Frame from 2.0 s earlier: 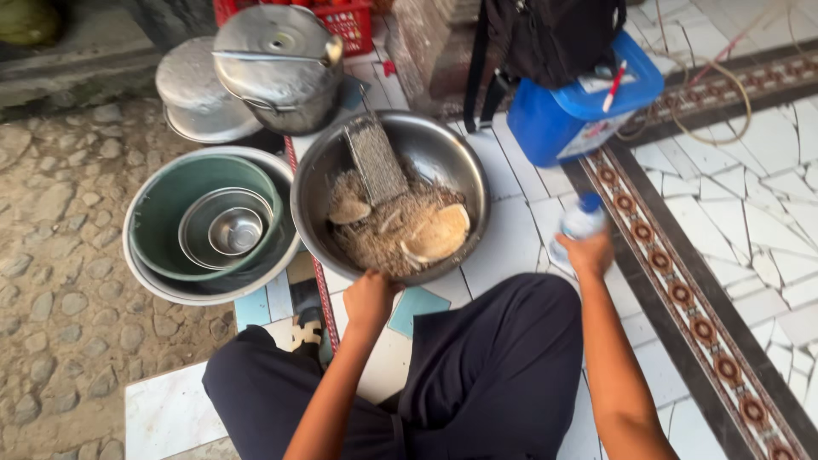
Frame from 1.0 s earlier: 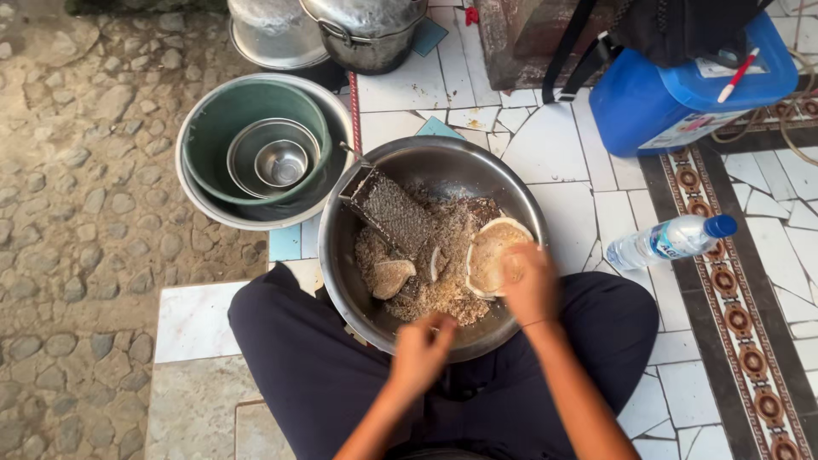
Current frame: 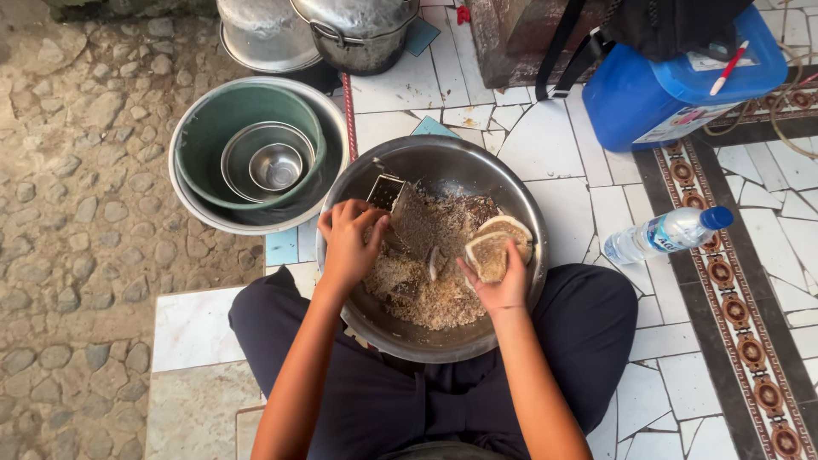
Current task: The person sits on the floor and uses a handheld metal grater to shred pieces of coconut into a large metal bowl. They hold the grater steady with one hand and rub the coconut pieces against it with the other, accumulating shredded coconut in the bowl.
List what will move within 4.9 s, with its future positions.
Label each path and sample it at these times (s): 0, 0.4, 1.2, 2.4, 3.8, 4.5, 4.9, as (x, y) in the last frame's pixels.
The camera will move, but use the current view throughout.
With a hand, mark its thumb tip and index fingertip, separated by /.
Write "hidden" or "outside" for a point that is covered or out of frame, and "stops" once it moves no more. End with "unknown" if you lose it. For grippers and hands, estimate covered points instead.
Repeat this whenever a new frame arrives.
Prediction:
metal box grater: (401, 215) (401, 216) (412, 289) (373, 267) (377, 267) stops
small coconut piece: (488, 256) (498, 263) (470, 272) (377, 219) (387, 222) (386, 224) (388, 216)
left hand: (383, 224)/(382, 219) (363, 177)/(349, 163) (345, 265)/(348, 266) (340, 300)/(347, 300) stops
right hand: (511, 239)/(491, 235) (509, 249)/(486, 237) (461, 266)/(454, 257) (419, 294)/(418, 294) (410, 287)/(410, 289) (402, 300)/(403, 300) (411, 289)/(410, 288)

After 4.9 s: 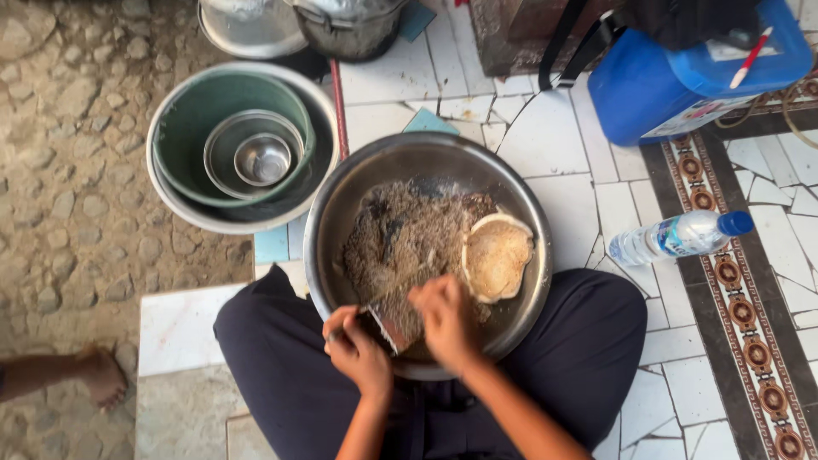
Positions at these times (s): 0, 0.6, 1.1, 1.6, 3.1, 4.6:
small coconut piece: (426, 295) (417, 307) (438, 293) (429, 305) (413, 320) (418, 314)
right hand: (420, 299)/(418, 298) (412, 312)/(412, 311) (431, 300)/(429, 297) (423, 316)/(420, 316) (408, 333)/(404, 328) (409, 321)/(412, 325)

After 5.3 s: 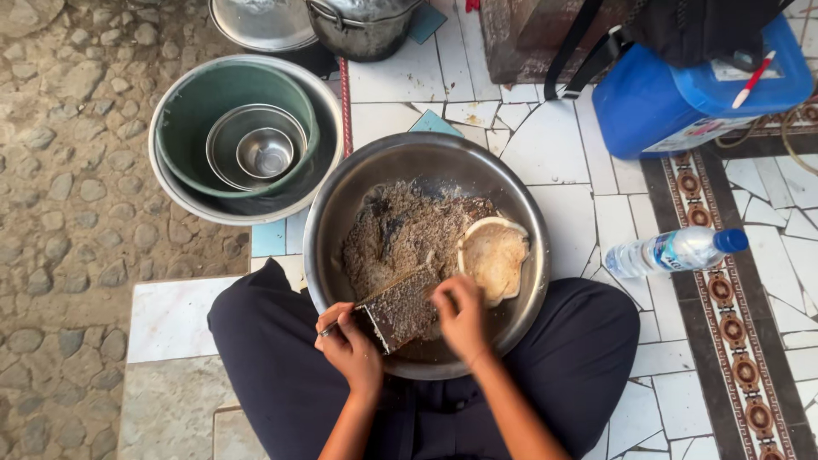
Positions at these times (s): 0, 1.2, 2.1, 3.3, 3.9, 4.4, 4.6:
small coconut piece: (444, 296) (436, 297) (410, 320) (409, 315) (433, 291) (434, 310) (436, 308)
right hand: (433, 289)/(437, 295) (423, 292)/(431, 298) (404, 321)/(410, 325) (398, 318)/(405, 321) (419, 288)/(428, 291) (435, 312)/(435, 300) (429, 301)/(432, 303)

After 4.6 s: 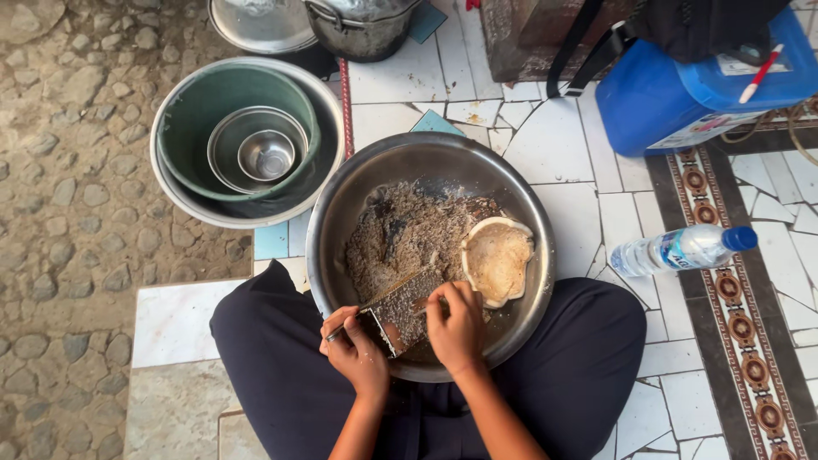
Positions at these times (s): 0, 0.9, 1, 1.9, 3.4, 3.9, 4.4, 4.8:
small coconut piece: (440, 305) (437, 314) (437, 315) (457, 288) (441, 283) (432, 320) (449, 289) (449, 280)
left hand: (350, 314)/(355, 312) (375, 329)/(368, 341) (375, 329)/(368, 340) (375, 329)/(368, 340) (371, 328)/(364, 340) stops
right hand: (433, 299)/(436, 300) (440, 301)/(448, 312) (437, 311)/(446, 320) (454, 285)/(467, 295) (443, 276)/(454, 287) (434, 314)/(444, 324) (447, 289)/(458, 301) (446, 282)/(457, 296)

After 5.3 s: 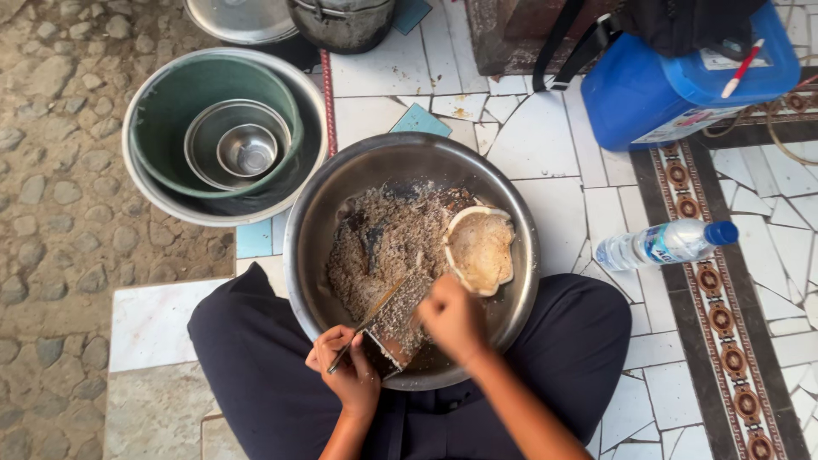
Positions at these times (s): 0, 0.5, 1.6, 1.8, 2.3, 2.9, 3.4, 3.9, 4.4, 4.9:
small coconut piece: (428, 303) (416, 318) (419, 316) (440, 282) (422, 316) (441, 277) (424, 323) (428, 308) (447, 289) (442, 305)
right hand: (436, 297)/(441, 310) (424, 313)/(432, 325) (426, 307)/(436, 320) (437, 279)/(448, 291) (430, 303)/(439, 318) (441, 275)/(451, 288) (427, 313)/(437, 328) (431, 306)/(441, 318) (446, 286)/(457, 296) (446, 301)/(450, 297)

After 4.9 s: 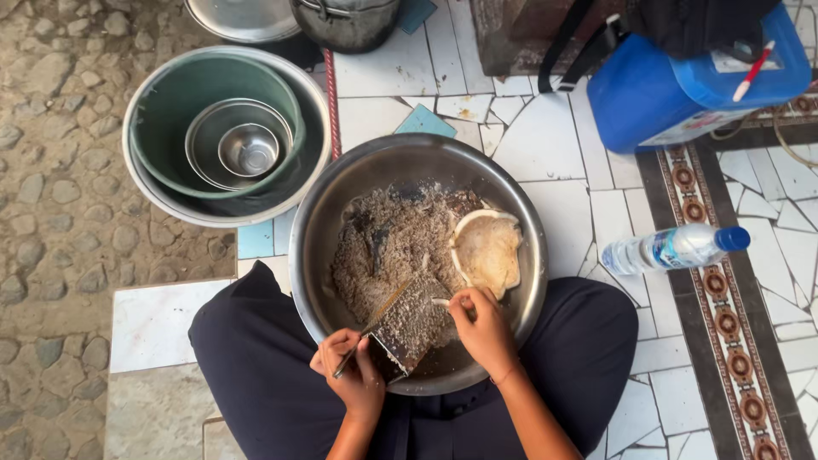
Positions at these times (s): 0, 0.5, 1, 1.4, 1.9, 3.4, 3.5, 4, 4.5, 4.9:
small coconut piece: (449, 304) (466, 301) (453, 306) (454, 310) (435, 320) (444, 296) (418, 334) (435, 311) (442, 283) (420, 323)
right hand: (453, 300)/(457, 296) (487, 287)/(471, 284) (456, 313)/(450, 295) (445, 307)/(447, 299) (433, 322)/(427, 310) (436, 294)/(438, 296) (419, 328)/(422, 330) (427, 309)/(429, 310) (433, 276)/(439, 285) (421, 327)/(428, 328)

